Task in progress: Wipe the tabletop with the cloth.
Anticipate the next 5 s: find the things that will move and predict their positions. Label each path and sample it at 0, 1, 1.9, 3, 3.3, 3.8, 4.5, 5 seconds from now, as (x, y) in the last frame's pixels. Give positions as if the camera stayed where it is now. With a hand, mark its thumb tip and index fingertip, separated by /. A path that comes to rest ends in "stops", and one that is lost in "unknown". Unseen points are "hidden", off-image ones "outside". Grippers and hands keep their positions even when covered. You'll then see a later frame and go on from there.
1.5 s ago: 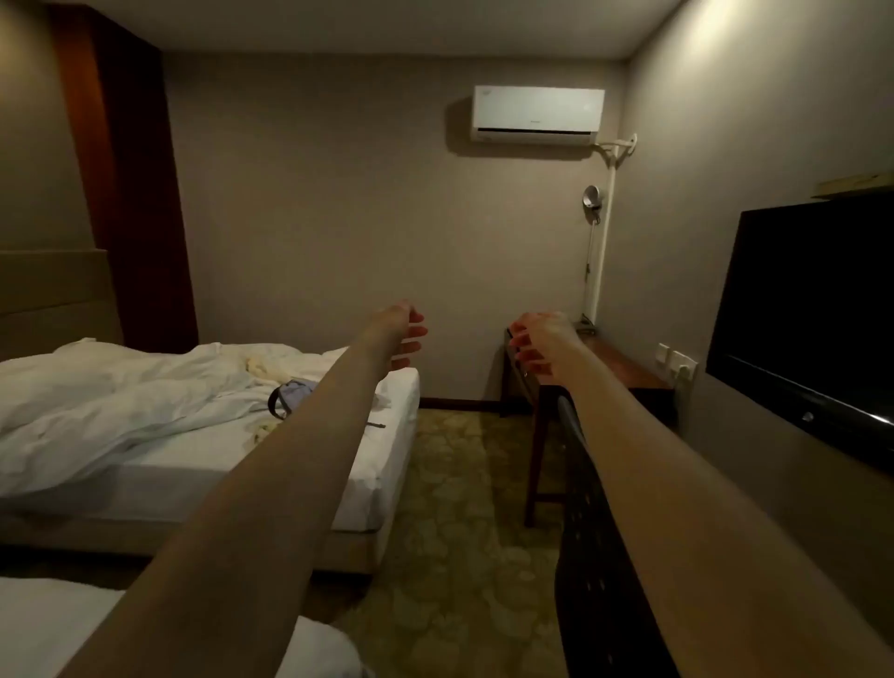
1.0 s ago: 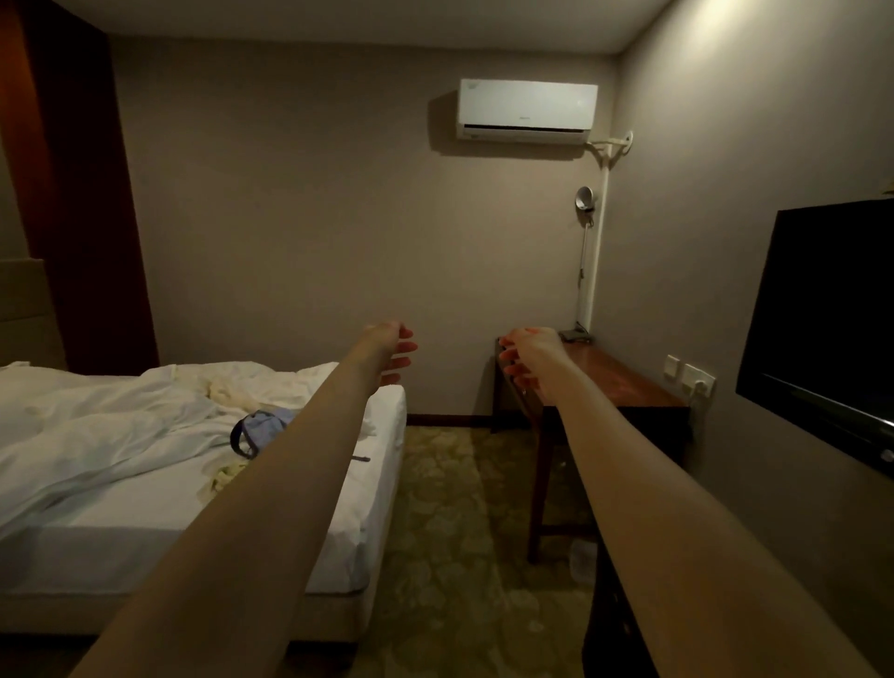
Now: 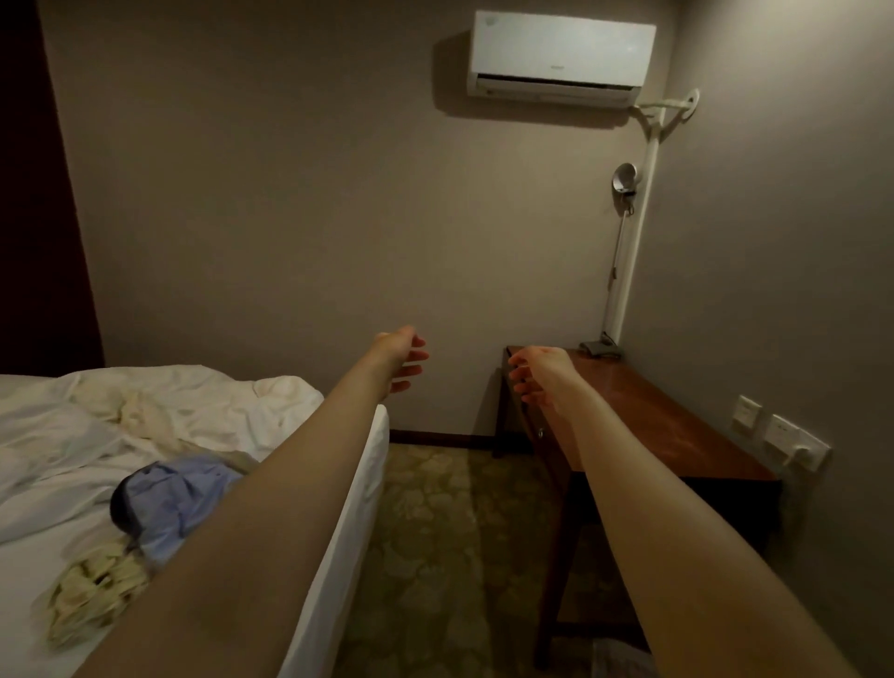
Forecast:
left hand: (415, 337)/(426, 347) (428, 287)/(432, 289) (476, 279)/(478, 280) (527, 287)/(528, 287) (544, 293)/(544, 293) (569, 306)/(568, 305) (591, 330)/(590, 334) (595, 344)/(589, 345)
right hand: (522, 357)/(510, 368) (477, 300)/(470, 304) (509, 294)/(505, 295) (554, 304)/(551, 303) (571, 313)/(567, 311) (586, 327)/(581, 323) (601, 345)/(601, 349) (601, 346)/(605, 347)

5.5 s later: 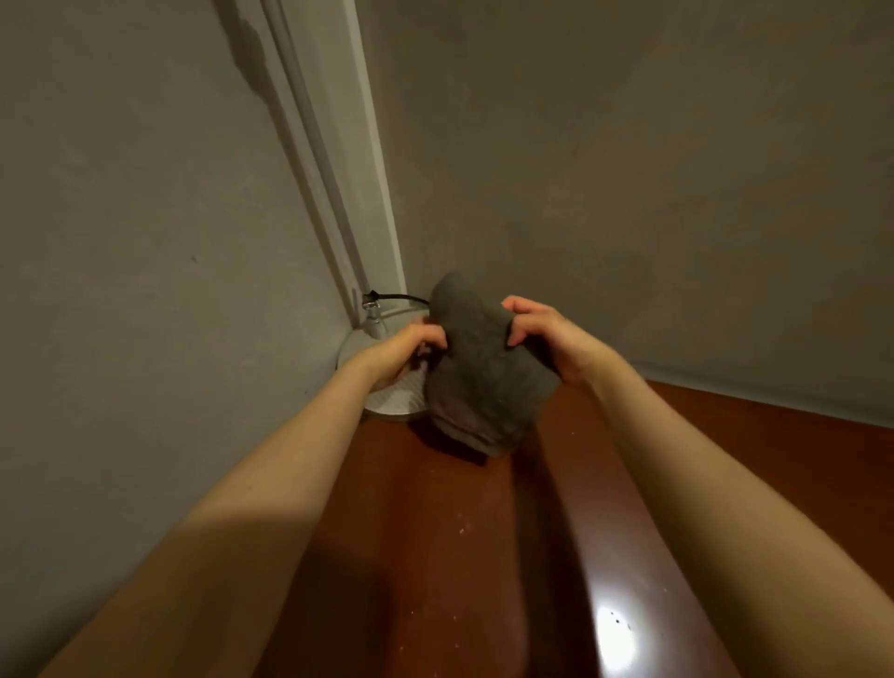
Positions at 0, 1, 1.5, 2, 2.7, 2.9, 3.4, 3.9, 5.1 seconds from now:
folded gray cloth: (485, 368) (526, 405) (509, 439) (440, 495) (376, 546) (361, 585) outside outside outside
left hand: (455, 346)/(457, 332) (523, 378)/(519, 344) (506, 410)/(505, 373) (434, 463)/(435, 421) (367, 516)/(370, 468) (351, 554)/(356, 501) outside/(300, 619) outside outside
right hand: (509, 345)/(501, 325) (534, 374)/(535, 343) (513, 412)/(520, 378) (442, 465)/(451, 422) (377, 520)/(387, 470) (360, 557)/(373, 501) outside/(322, 618) outside outside

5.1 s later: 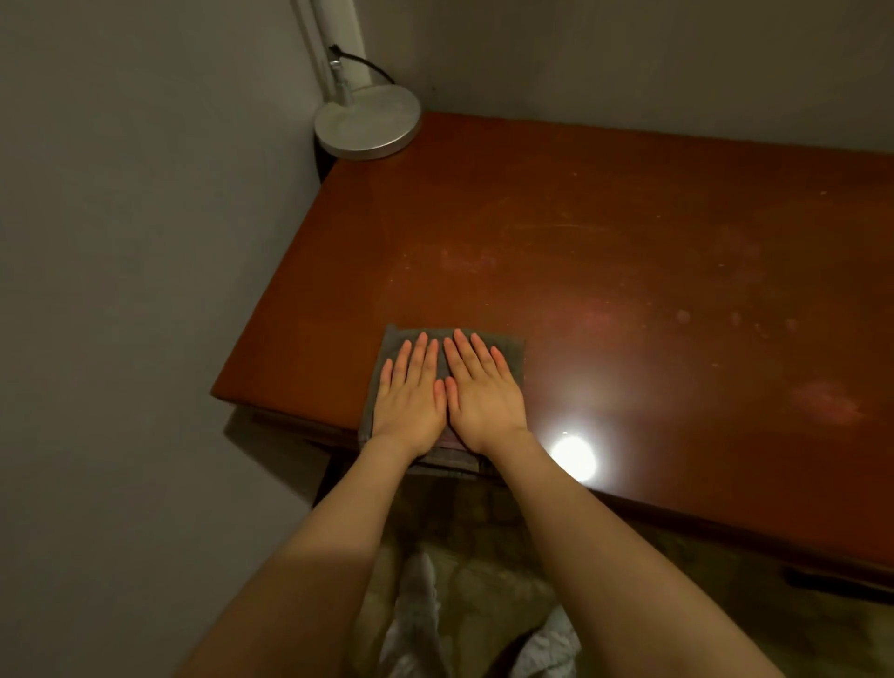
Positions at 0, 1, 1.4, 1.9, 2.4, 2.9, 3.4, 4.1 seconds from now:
folded gray cloth: (444, 398) (782, 448) (774, 446) (741, 431) (488, 366) (353, 294) (363, 299) (444, 305)
left hand: (439, 372)/(429, 332) (788, 422)/(780, 372) (747, 396)/(686, 368) (713, 405)/(705, 392) (450, 340)/(436, 339) (316, 264)/(303, 256) (343, 280)/(348, 244) (427, 281)/(423, 248)
right hand: (446, 372)/(448, 332) (797, 423)/(803, 381) (837, 403)/(860, 397) (803, 391)/(816, 380) (532, 312)/(540, 299) (391, 246)/(403, 235) (350, 274)/(365, 248) (435, 283)/(442, 252)

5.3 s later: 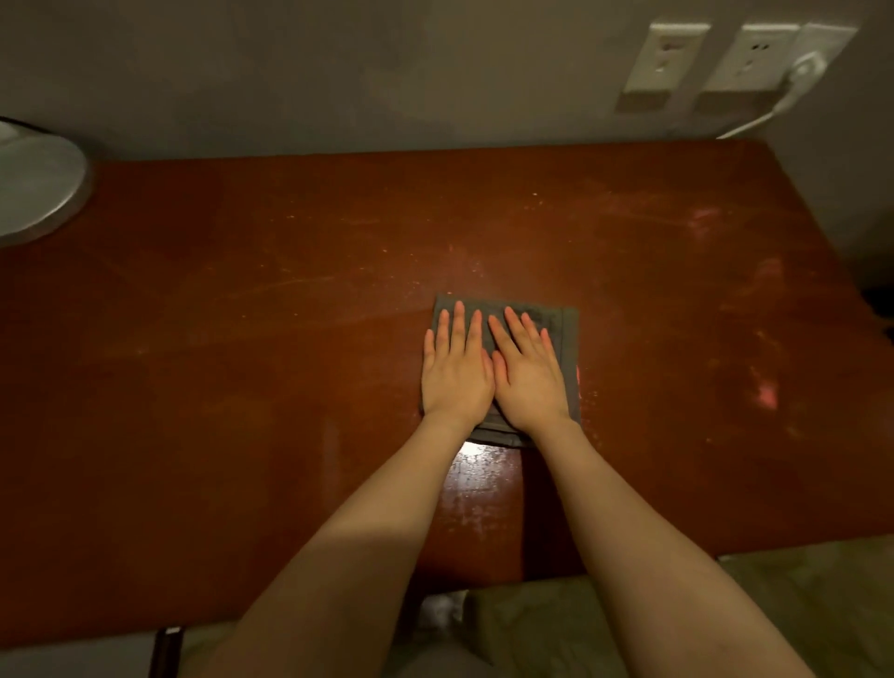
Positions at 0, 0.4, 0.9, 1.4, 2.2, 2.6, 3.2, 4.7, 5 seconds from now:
folded gray cloth: (503, 370) (518, 370) (497, 371) (291, 379) (2, 384) (29, 384) (155, 352) (548, 328) (542, 327)
left hand: (483, 344)/(471, 304) (482, 338)/(442, 299) (454, 345)/(456, 327) (245, 367)/(227, 359) outside outside (122, 323)/(111, 288) (532, 295)/(527, 253) (501, 288)/(471, 277)
right hand: (495, 348)/(494, 311) (524, 336)/(523, 302) (519, 324)/(521, 302) (323, 318)/(320, 297) (4, 331)/outside outside (129, 319)/(133, 283) (545, 294)/(548, 263) (561, 284)/(572, 256)

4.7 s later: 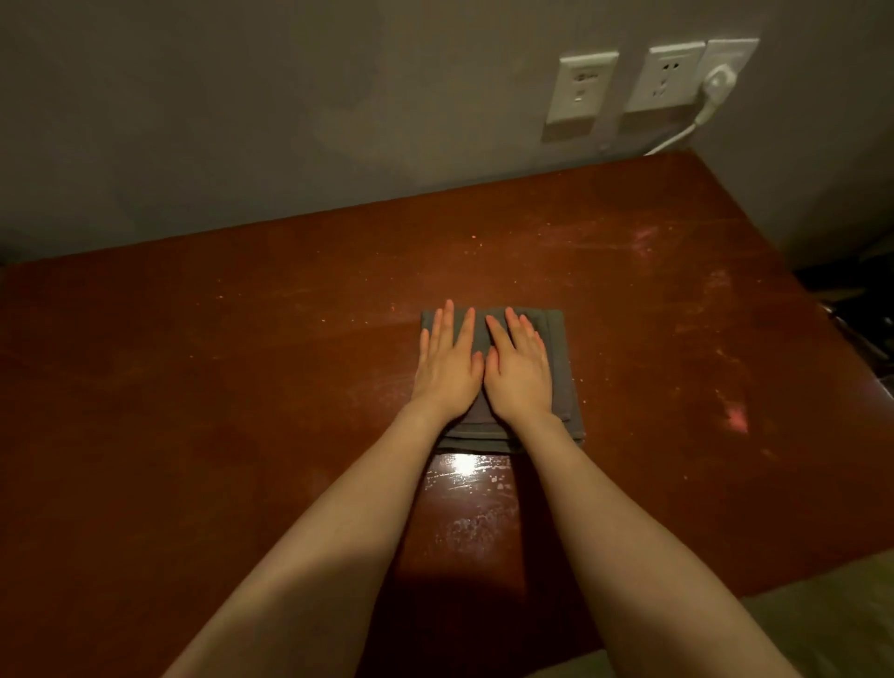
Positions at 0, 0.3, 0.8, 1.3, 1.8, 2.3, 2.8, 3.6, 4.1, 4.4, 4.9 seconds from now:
folded gray cloth: (500, 379) (494, 378) (397, 391) (139, 432) (37, 409) (55, 408) (185, 358) (432, 321) (492, 324) (490, 322) (457, 309)
left hand: (478, 347)/(467, 303) (445, 344)/(414, 334) (336, 357)/(339, 361) (42, 411)/(54, 406) outside (2, 384)/outside (147, 331)/(127, 300) (406, 285)/(394, 252) (466, 287)/(450, 244) (449, 281)/(400, 243) (423, 287)/(389, 292)
right hand: (491, 344)/(491, 310) (506, 332)/(513, 299) (408, 330)/(411, 305) (127, 367)/(123, 337) (31, 356)/(24, 325) (20, 379)/(26, 342) (160, 325)/(169, 290) (427, 285)/(431, 255) (504, 282)/(500, 251) (506, 276)/(507, 255) (468, 270)/(459, 250)

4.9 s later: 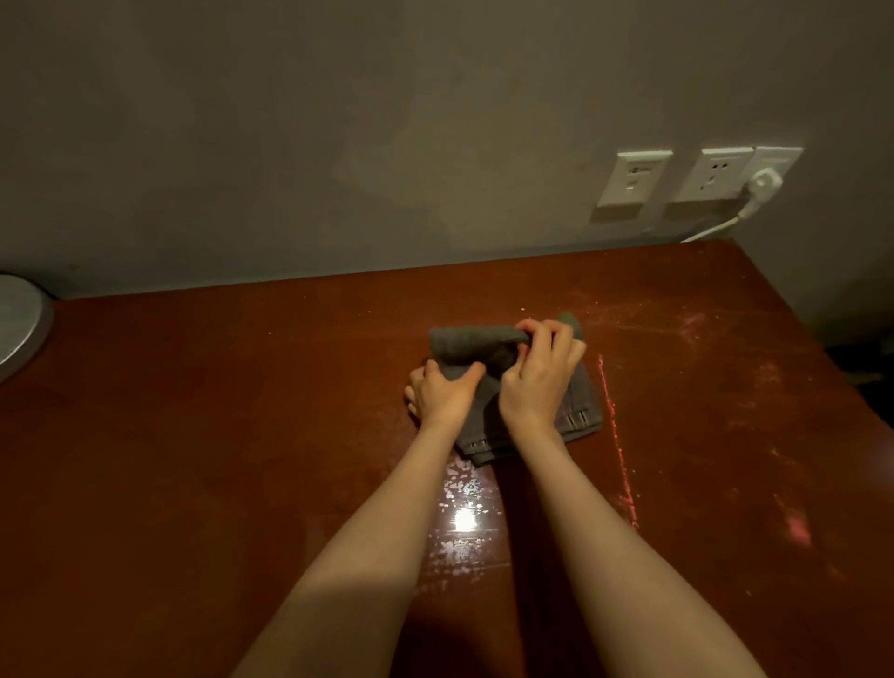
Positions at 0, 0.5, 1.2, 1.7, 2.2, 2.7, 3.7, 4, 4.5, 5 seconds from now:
folded gray cloth: (510, 387) (332, 377) (101, 363) (124, 361) (212, 339) (301, 328) (533, 321) (594, 332) (588, 330) (598, 292)
left hand: (475, 361)/(437, 360) (290, 341)/(296, 336) (18, 334)/(10, 340) (89, 337)/(75, 308) (185, 312)/(174, 288) (282, 299)/(272, 275) (524, 293)/(516, 268) (584, 304)/(579, 278) (550, 301)/(524, 294) (561, 261)/(548, 251)
right hand: (527, 352)/(520, 332) (368, 328)/(354, 291) (109, 300)/(104, 271) (96, 322)/(109, 291) (194, 302)/(205, 273) (291, 291)/(300, 264) (534, 288)/(545, 265) (597, 300)/(608, 278) (615, 288)/(618, 276) (675, 254)/(668, 246)

